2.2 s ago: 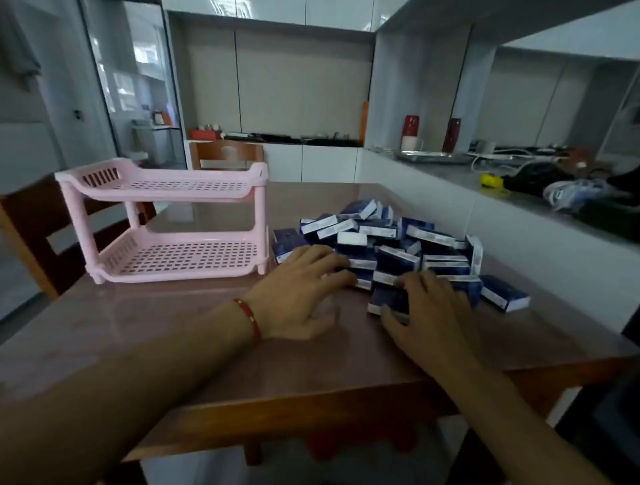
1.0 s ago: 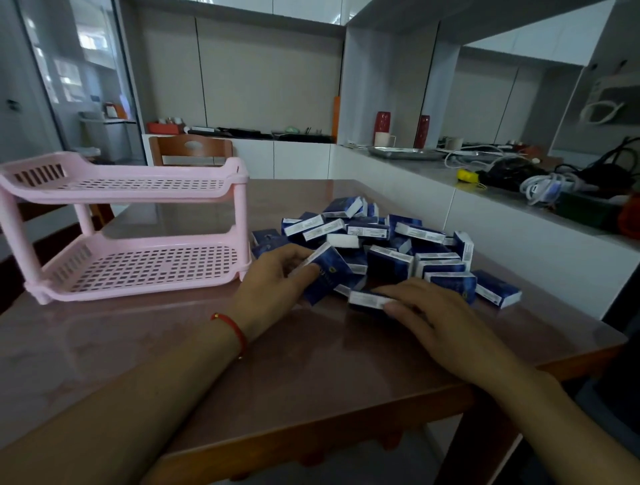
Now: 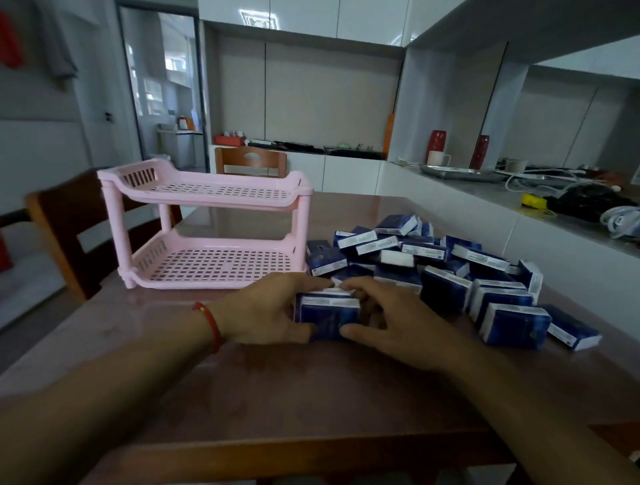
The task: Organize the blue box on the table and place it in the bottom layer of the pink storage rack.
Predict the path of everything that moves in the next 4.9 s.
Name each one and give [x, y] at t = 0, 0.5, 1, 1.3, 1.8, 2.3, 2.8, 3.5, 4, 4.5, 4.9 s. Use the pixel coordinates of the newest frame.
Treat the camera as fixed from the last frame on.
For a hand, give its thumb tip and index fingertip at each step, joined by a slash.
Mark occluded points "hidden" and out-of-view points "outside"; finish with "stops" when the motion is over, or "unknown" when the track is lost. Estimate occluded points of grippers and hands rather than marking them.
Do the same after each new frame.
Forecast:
small blue box: [328, 295] [256, 259] [261, 230] [268, 230] stops
small blue box: [328, 317] [256, 281] [259, 245] [266, 244] [267, 246] [266, 245] [270, 249] stops
small blue box: hidden hidden [396, 301] [396, 301] [396, 301] [396, 301] [396, 301] [353, 286] [354, 284] [334, 270] [340, 278]
small blue box: hidden hidden [401, 280] [401, 280] [401, 280] [401, 280] [401, 280] [388, 284] [399, 288] [396, 309] [396, 310]
left hand: [323, 329]/[343, 283] [256, 291]/[261, 262] [257, 249]/[258, 226] [265, 249]/[267, 225] [269, 252]/[268, 224] [268, 254]/[266, 222] [252, 252]/[247, 205] [348, 298]/[359, 277] [347, 301]/[345, 268] [325, 281]/[324, 258] [334, 289]/[331, 271]
right hand: [342, 325]/[337, 280] [296, 275]/[305, 264] [300, 255]/[299, 256] [299, 256]/[298, 258] [299, 263]/[298, 259] [298, 263]/[298, 257] [318, 260]/[320, 251] [386, 308]/[387, 280] [389, 297]/[399, 274] [413, 277]/[404, 287] [414, 276]/[404, 292]

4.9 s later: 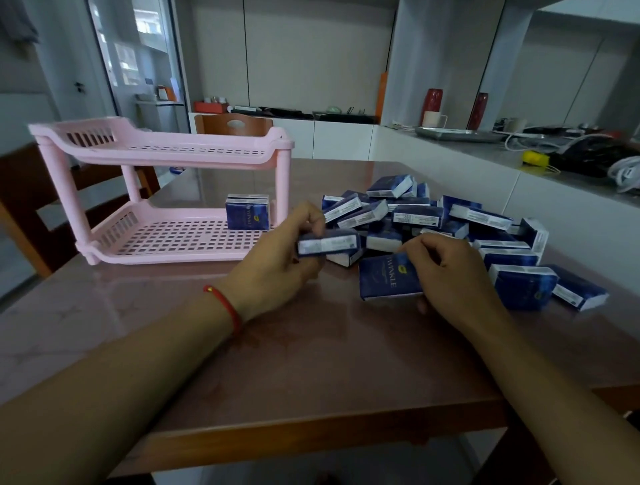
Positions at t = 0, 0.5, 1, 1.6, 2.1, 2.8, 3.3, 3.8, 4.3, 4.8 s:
small blue box: [328, 244] [349, 262] [348, 256] [212, 198] [247, 205] stops
small blue box: [390, 276] [372, 283] [347, 282] [214, 223] [246, 225] stops
small blue box: hidden hidden hidden hidden hidden hidden hidden [341, 248] [350, 258] [324, 261]
small blue box: hidden hidden hidden hidden hidden hidden hidden [385, 241] [378, 244] [372, 247]
left hand: [321, 256]/[316, 236] [341, 288]/[350, 265] [348, 293]/[345, 246] [218, 223]/[213, 202] [249, 228]/[245, 204] [249, 243]/[247, 203] [232, 237]/[224, 194] [307, 258]/[310, 254] [327, 239]/[335, 222] [312, 267]/[323, 243]
right hand: [409, 238]/[399, 257] [386, 249]/[368, 250] [357, 291]/[357, 247] [288, 234]/[302, 203] [277, 246]/[280, 215] [278, 246]/[281, 218] [294, 236]/[294, 211] [382, 260]/[391, 227] [370, 269]/[352, 231] [357, 262]/[374, 224]

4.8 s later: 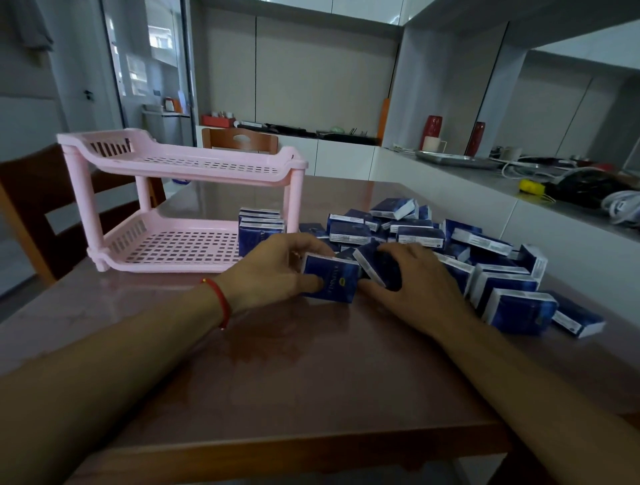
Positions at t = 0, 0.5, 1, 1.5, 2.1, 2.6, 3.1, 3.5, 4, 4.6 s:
small blue box: [331, 278] [327, 273] [332, 263] [242, 214] [252, 229] [257, 232] [258, 231] [256, 231] [257, 230] hidden
small blue box: [377, 266] [355, 291] [331, 287] [242, 238] [252, 248] stops
small blue box: hidden hidden hidden hidden hidden hidden hidden hidden [339, 263] [336, 249]
left hand: [319, 283]/[331, 260] [323, 294]/[339, 262] [324, 299]/[332, 261] [231, 244]/[241, 218] [242, 257]/[251, 226] [247, 258]/[236, 219] [239, 257]/[238, 229] [235, 262]/[236, 231] [222, 226]/[227, 229] [324, 246]/[303, 232]
right hand: [362, 280]/[379, 244] [362, 278]/[362, 272] [345, 294]/[350, 255] [325, 229]/[321, 217] [305, 262]/[301, 238] [280, 255]/[287, 225] [279, 259]/[279, 232] [287, 260]/[287, 223] [331, 277]/[325, 249] [349, 225]/[330, 237]

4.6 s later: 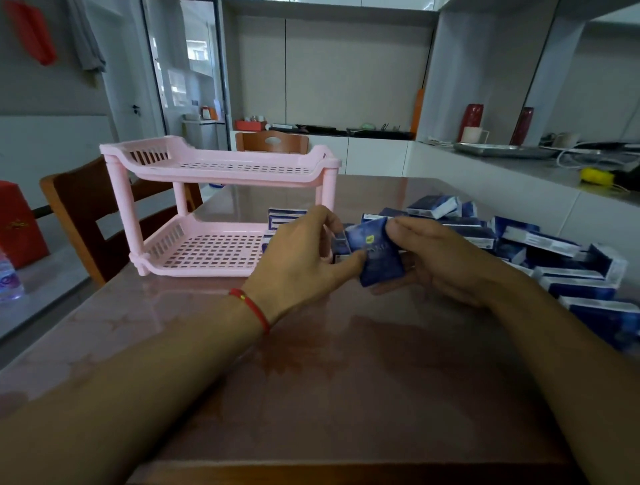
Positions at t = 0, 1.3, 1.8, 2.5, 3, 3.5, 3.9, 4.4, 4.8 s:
small blue box: [373, 252] [343, 275] [327, 296] [237, 223] [250, 227] [255, 226] [264, 228] [242, 228] [242, 228]
small blue box: hidden hidden [329, 268] [237, 204] [250, 210] [255, 210] [265, 212] [244, 210] [244, 210]
left hand: [360, 250]/[337, 235] [348, 263]/[350, 273] [326, 312]/[333, 272] [231, 233]/[230, 205] [250, 234]/[230, 208] [255, 235]/[234, 212] [250, 217]/[249, 218] [267, 206]/[292, 215] [261, 199]/[284, 209]
right hand: [386, 226]/[365, 239] [380, 270]/[362, 257] [345, 294]/[341, 263] [341, 261]/[339, 244] [335, 271]/[331, 246] [325, 283]/[323, 238] [330, 278]/[326, 238] [332, 202]/[296, 214] [341, 200]/[301, 218]

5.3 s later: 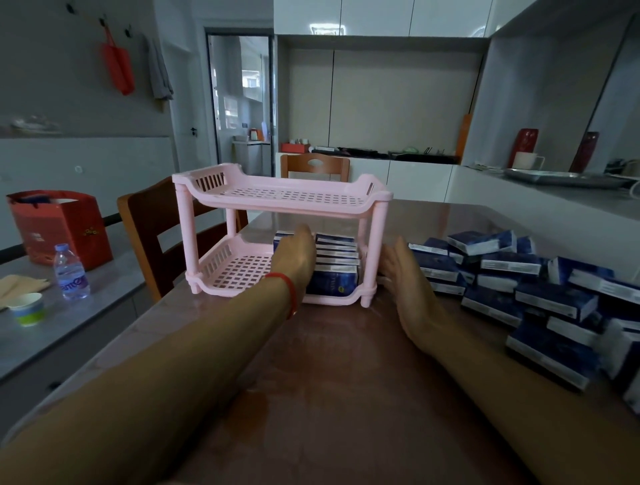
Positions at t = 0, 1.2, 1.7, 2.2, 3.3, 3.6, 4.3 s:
small blue box: hidden [473, 365] [460, 356] [460, 336] [288, 244] [292, 244] [294, 248]
small blue box: hidden outside outside [468, 386] [285, 265] [290, 265] [291, 269]
left hand: [303, 229]/[321, 243] [457, 364]/[466, 329] [447, 353]/[448, 327] [420, 360]/[447, 326] [276, 267]/[281, 241] [289, 284]/[282, 231] [282, 256]/[281, 216]
right hand: [393, 239]/[360, 245] [572, 341]/[555, 328] outside [474, 371]/[475, 303] [404, 278]/[395, 271] [391, 282]/[385, 271] [393, 279]/[387, 272]

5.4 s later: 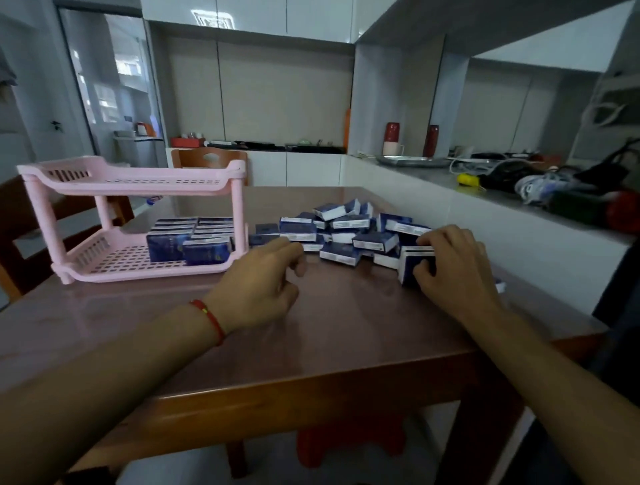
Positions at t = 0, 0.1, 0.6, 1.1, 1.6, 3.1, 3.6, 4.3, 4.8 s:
small blue box: [417, 267] [420, 267] [400, 279] [352, 262] [297, 279] [159, 235] stops
small blue box: hidden hidden [422, 251] [421, 264] [347, 293] [157, 252] stops
left hand: [287, 287]/[299, 273] [325, 285]/[339, 272] [388, 295]/[389, 250] [342, 271]/[344, 251] [292, 289]/[295, 267] [159, 261]/[166, 236] [159, 263]/[165, 220] [167, 251]/[178, 245] [340, 280]/[357, 266]
right hand: [423, 267]/[422, 246] [432, 276]/[430, 250] [397, 284]/[398, 268] [426, 272]/[428, 246] [356, 289]/[348, 270] [270, 250]/[267, 252] [262, 254]/[257, 255] [275, 264]/[269, 261] [405, 277]/[408, 265]

